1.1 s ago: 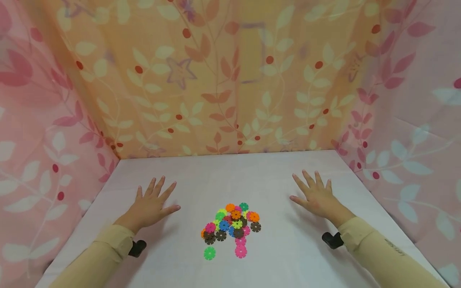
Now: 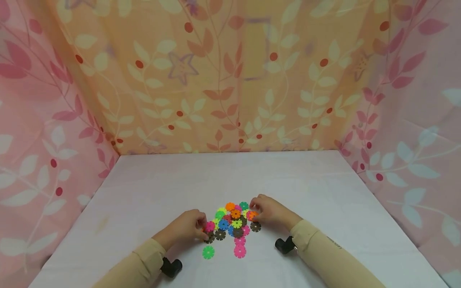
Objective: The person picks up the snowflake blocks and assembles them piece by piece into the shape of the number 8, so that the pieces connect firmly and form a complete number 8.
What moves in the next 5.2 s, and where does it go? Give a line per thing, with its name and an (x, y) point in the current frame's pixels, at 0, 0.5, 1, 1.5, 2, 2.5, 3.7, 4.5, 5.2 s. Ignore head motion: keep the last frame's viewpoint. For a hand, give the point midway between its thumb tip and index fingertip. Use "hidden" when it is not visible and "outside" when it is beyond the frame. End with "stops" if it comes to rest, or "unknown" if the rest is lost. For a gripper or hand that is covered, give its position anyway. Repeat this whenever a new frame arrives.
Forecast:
orange snowflake block: (252, 215) (253, 214) (254, 214) (251, 215) (237, 212) (235, 212) (222, 216) (217, 220) (223, 213)
brown snowflake block: (209, 234) (210, 233) (210, 232) (215, 223) (226, 215) (230, 216) hidden hidden hidden
left hand: (204, 236) (206, 239) (207, 237) (211, 227) (224, 215) (229, 218) (216, 220) (216, 225) (224, 218)
right hand: (251, 217) (252, 217) (254, 217) (252, 220) (238, 220) (236, 221) (226, 216) stops

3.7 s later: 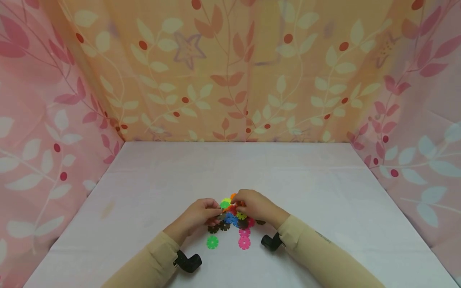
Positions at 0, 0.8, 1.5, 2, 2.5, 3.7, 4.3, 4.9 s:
orange snowflake block: (228, 210) (222, 213) (228, 206) (227, 207) (228, 208) (236, 217) (240, 221) (243, 225)
left hand: (222, 213) (221, 218) (230, 211) (229, 213) (228, 215) (237, 213) (238, 220) (232, 218)
right hand: (232, 209) (233, 206) (231, 209) (237, 202) (234, 205) (234, 210) (239, 205) (243, 210)

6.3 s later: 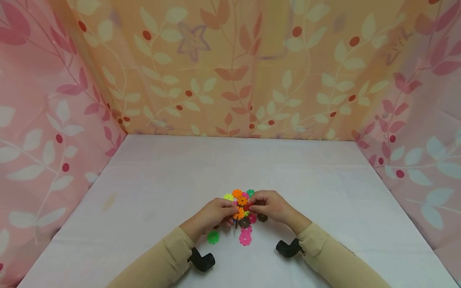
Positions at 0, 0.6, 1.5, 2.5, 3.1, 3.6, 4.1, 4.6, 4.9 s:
orange snowflake block: (240, 214) (241, 213) (240, 209) (232, 204) (235, 210) (237, 215) stops
brown snowflake block: (236, 223) (235, 221) hidden hidden (241, 213) (241, 207) (236, 208) (231, 210) (230, 209)

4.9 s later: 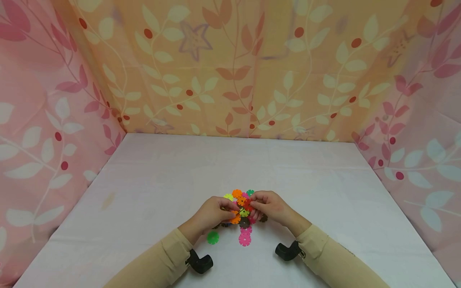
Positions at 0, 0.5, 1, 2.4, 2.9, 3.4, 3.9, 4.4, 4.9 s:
orange snowflake block: (236, 218) (235, 217) (232, 209) (227, 219) (225, 218) (224, 220) (226, 222) (228, 220) (237, 230)
brown snowflake block: (230, 210) (236, 210) (240, 207) (234, 215) (231, 213) (230, 214) (231, 215) (232, 213) (237, 223)
red snowflake block: (248, 206) (247, 206) (245, 204) (240, 210) (236, 207) (236, 208) (237, 209) (237, 207) (238, 214)
brown snowflake block: (263, 217) (263, 217) (263, 217) (259, 211) (246, 205) stops
left hand: (237, 215) (236, 214) (243, 209) (238, 205) (238, 206) (236, 206) (236, 207) (235, 206) (245, 206)
right hand: (248, 207) (246, 208) (246, 206) (258, 217) (246, 210) (245, 208) (243, 209) (243, 206) (242, 203)

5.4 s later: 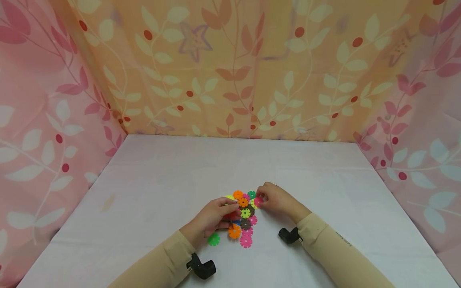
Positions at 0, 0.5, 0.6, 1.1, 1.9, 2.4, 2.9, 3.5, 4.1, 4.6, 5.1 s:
orange snowflake block: (235, 231) (234, 233) (234, 233) (234, 234) (233, 237) hidden hidden hidden (234, 236) (231, 240) (229, 237)
pink snowflake block: (259, 202) (250, 199) (248, 198) (245, 201) (244, 205) (245, 201) (246, 203) (244, 202) (238, 203) stops
right hand: (257, 204) (250, 203) (248, 202) (246, 205) (244, 206) (247, 206) (246, 209) (245, 207) (251, 197) (255, 203) (244, 208)

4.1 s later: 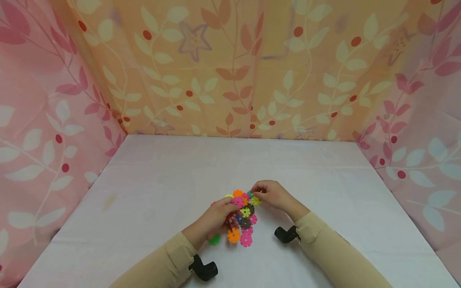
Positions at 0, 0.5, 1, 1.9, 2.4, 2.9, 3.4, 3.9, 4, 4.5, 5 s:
orange snowflake block: (233, 235) (231, 239) (229, 236) (228, 239) (232, 241) (236, 242) (231, 245) (233, 244) (233, 239) (229, 234) (233, 237)
neon yellow snowflake block: (255, 201) (257, 199) (245, 201) (244, 201) (245, 202) (244, 203) (242, 205) (241, 203) (243, 200) (245, 196) (246, 200)
right hand: (250, 196) (255, 203) (244, 208) (244, 205) (244, 206) (244, 208) (242, 210) (242, 207) (243, 204) stops

